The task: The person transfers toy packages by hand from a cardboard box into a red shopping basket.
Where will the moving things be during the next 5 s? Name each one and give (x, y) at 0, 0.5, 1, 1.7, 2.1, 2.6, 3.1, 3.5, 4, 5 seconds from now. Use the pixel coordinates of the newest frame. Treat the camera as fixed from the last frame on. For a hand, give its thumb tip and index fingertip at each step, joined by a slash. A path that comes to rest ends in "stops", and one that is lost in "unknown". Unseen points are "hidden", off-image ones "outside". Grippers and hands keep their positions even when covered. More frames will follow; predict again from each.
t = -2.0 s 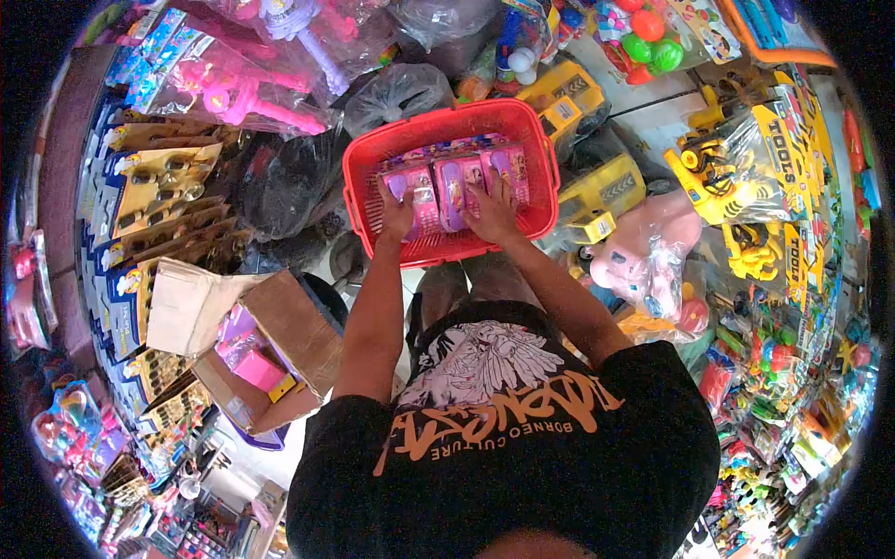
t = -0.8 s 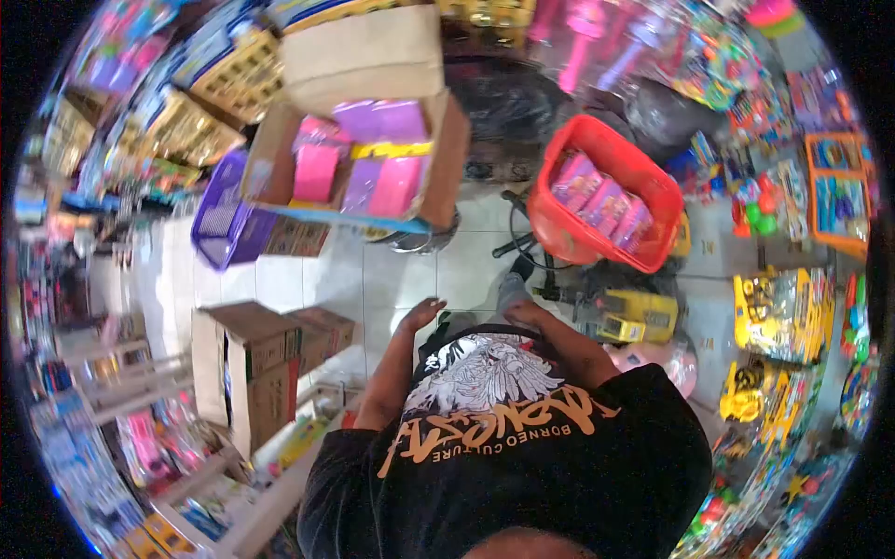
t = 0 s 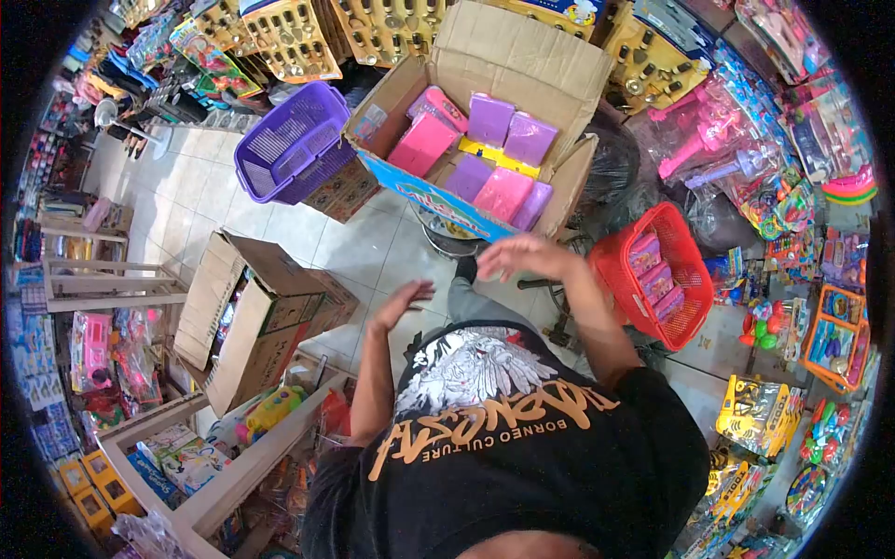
pink toy phone package: (502, 193) (502, 193) (500, 201) (480, 122) (459, 112) (420, 106) (391, 111) (393, 106) (415, 105) (453, 128)
purple toy phone package: (467, 177) (467, 177) (467, 177) (467, 177) (467, 177) (467, 177) (467, 185) (462, 174) (500, 133) (494, 82)
left hand: (418, 283)/(430, 286) (501, 160)/(494, 165) (491, 189)/(487, 183) (455, 85)/(479, 102) (442, 100)/(455, 86) (405, 89)/(417, 89) (371, 96)/(383, 93) (373, 91)/(387, 88) (399, 87)/(409, 87) (442, 101)/(445, 98)
right hand: (502, 254)/(483, 260) (506, 164)/(511, 158) (513, 188)/(524, 182) (480, 138)/(494, 112) (466, 143)/(501, 124) (476, 148)/(488, 144) (442, 183)/(474, 166) (459, 168)/(483, 163) (529, 121)/(505, 123) (508, 100)/(515, 95)

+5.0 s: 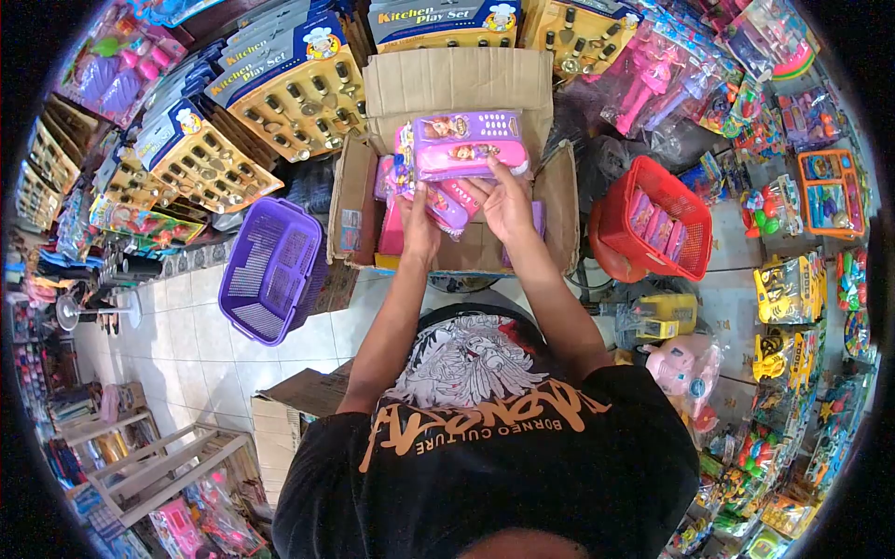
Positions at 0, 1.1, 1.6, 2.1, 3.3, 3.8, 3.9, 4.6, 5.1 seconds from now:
purple toy phone package: (468, 145) (407, 181) (419, 196) (410, 204) (670, 306) (685, 314) (684, 306) (679, 235) (676, 241)
purple toy phone package: (501, 165) (501, 165) (496, 168) (498, 179) (689, 335) (704, 344) (704, 334) (717, 254) (712, 252)
left hand: (420, 184)/(416, 175) (375, 193)/(387, 175) (381, 202)/(394, 184) (366, 207)/(384, 186) (653, 288)/(654, 280) (681, 299)/(676, 291) (681, 292)/(675, 284) (685, 229)/(669, 224) (682, 237)/(671, 230)
right hand: (494, 162)/(492, 149) (512, 144)/(507, 155) (516, 137)/(504, 165) (516, 171)/(511, 176) (696, 351)/(696, 341) (716, 355)/(711, 346) (717, 343)/(714, 334) (726, 255)/(724, 251) (717, 251)/(716, 251)

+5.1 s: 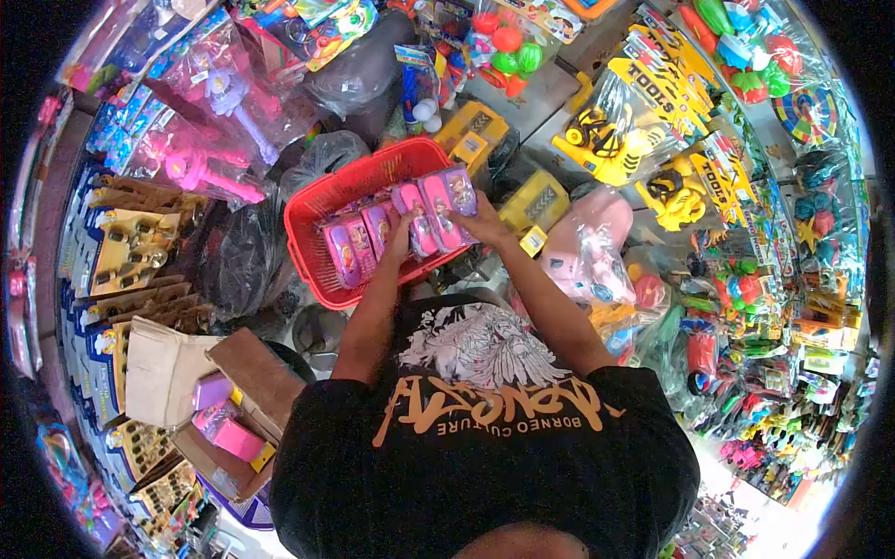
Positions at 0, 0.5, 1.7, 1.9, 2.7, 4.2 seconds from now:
purple toy phone package: (414, 218) (423, 210) (384, 222) (376, 229) (390, 228) (384, 231)
purple toy phone package: (450, 207) (462, 200) (431, 207) stops
left hand: (413, 210)/(407, 201) (430, 207)/(403, 193) (371, 221)/(359, 215) (360, 222)/(348, 219) (380, 228)/(359, 220) (400, 446)/(392, 443)
right hand: (443, 215)/(458, 192) (456, 192)/(472, 189) (415, 215)/(419, 196) (441, 209)/(446, 192) (438, 241)/(447, 206) (461, 403)/(460, 396)

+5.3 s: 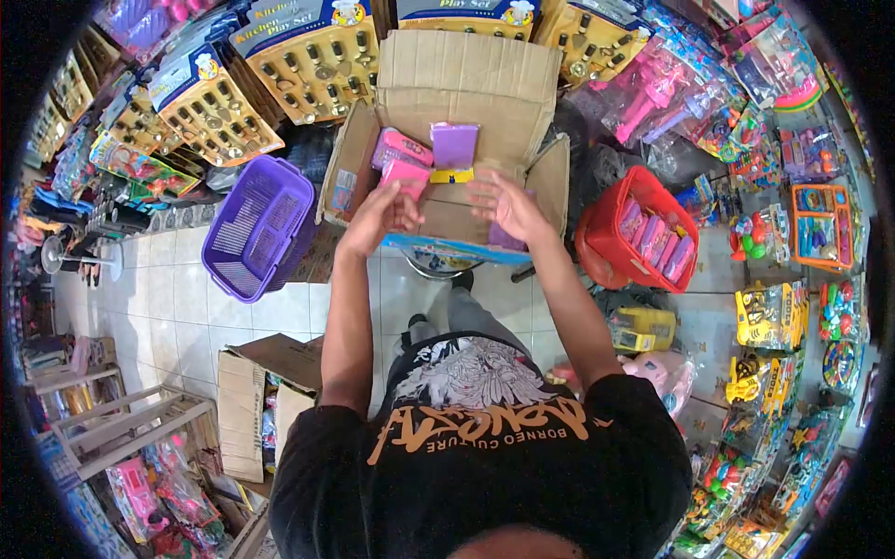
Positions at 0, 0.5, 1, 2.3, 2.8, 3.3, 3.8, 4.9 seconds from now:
purple toy phone package: (453, 145) (451, 145) (457, 159) (404, 171) (325, 177) (319, 196) (322, 180) (370, 131)
pink toy phone package: (406, 179) (406, 179) (406, 179) (406, 179) (406, 179) (398, 196) (415, 200) (403, 140)
left hand: (395, 183)/(419, 190) (436, 134)/(423, 127) (442, 149)/(448, 157) (377, 158)/(382, 150) (286, 176)/(302, 166) (280, 196)/(295, 185) (285, 178)/(299, 170) (384, 143)/(374, 138)
right hand: (496, 178)/(474, 179) (479, 130)/(471, 142) (482, 146)/(474, 153) (433, 168)/(434, 155) (420, 166)/(432, 175) (421, 169)/(417, 190) (443, 192)/(435, 189) (446, 149)/(437, 141)

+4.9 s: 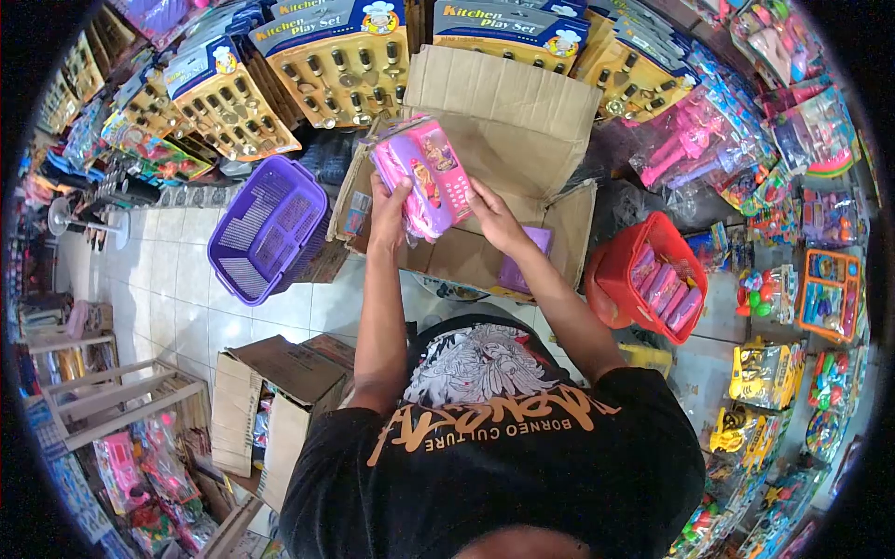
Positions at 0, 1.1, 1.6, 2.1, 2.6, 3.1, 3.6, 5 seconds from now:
pink toy phone package: (425, 176) (352, 233) (367, 223) (495, 283) (644, 362) (674, 337) (670, 276) (650, 274)
purple toy phone package with pink handset: hidden (426, 193) (485, 182) (588, 300) (661, 377) (673, 363) (673, 290) (678, 293)
left hand: (405, 176)/(395, 166) (306, 249)/(323, 227) (325, 220)/(350, 200) (452, 245)/(476, 233) (644, 345)/(634, 324) (671, 345)/(662, 321) (674, 277)/(664, 260) (654, 270)/(638, 244)
right hand: (470, 190)/(461, 176) (434, 203)/(450, 178) (501, 177)/(509, 172) (619, 313)/(602, 289) (680, 391)/(666, 369) (689, 375)/(682, 359) (688, 301)/(678, 295) (670, 310)/(686, 297)

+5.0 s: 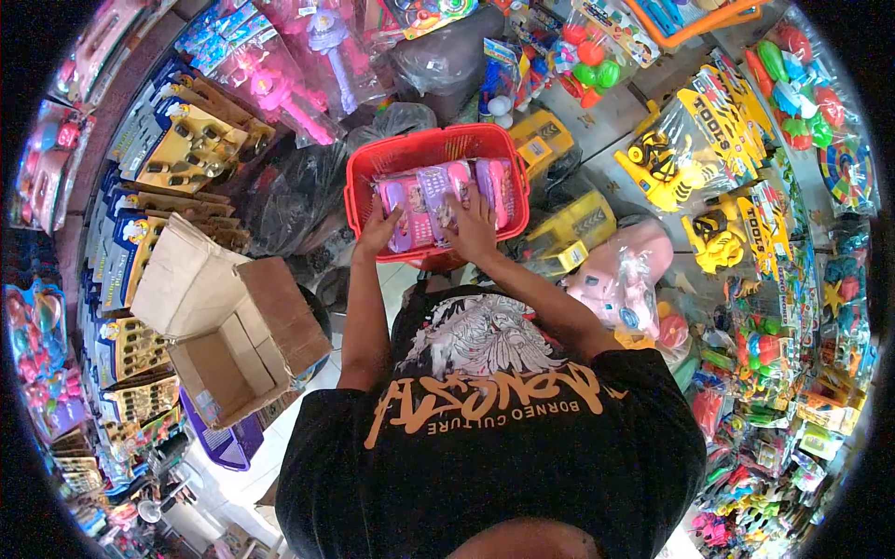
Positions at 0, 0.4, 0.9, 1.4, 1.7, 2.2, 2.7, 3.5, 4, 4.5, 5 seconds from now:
purple toy phone package: (284, 341) (284, 341) (284, 341) (284, 341) (284, 341) (284, 341) (284, 341) (284, 341) (284, 341) (286, 340) (199, 355)
left hand: (401, 206)/(376, 194) (395, 206)/(387, 194) (399, 208)/(368, 199) (418, 287)/(407, 279) (435, 359)/(426, 356) (413, 390)/(407, 381) (395, 423)/(397, 417) (237, 362)/(244, 349) (293, 335)/(299, 337) (289, 332)/(293, 332) (188, 364)/(194, 356)
right hand: (448, 230)/(453, 197) (448, 230)/(458, 194) (468, 224)/(483, 191) (482, 298)/(483, 288) (490, 336)/(490, 334) (486, 321)/(487, 322) (420, 384)/(425, 378) (246, 332)/(245, 323) (274, 302)/(283, 297) (283, 321)/(291, 305) (206, 329)/(216, 320)

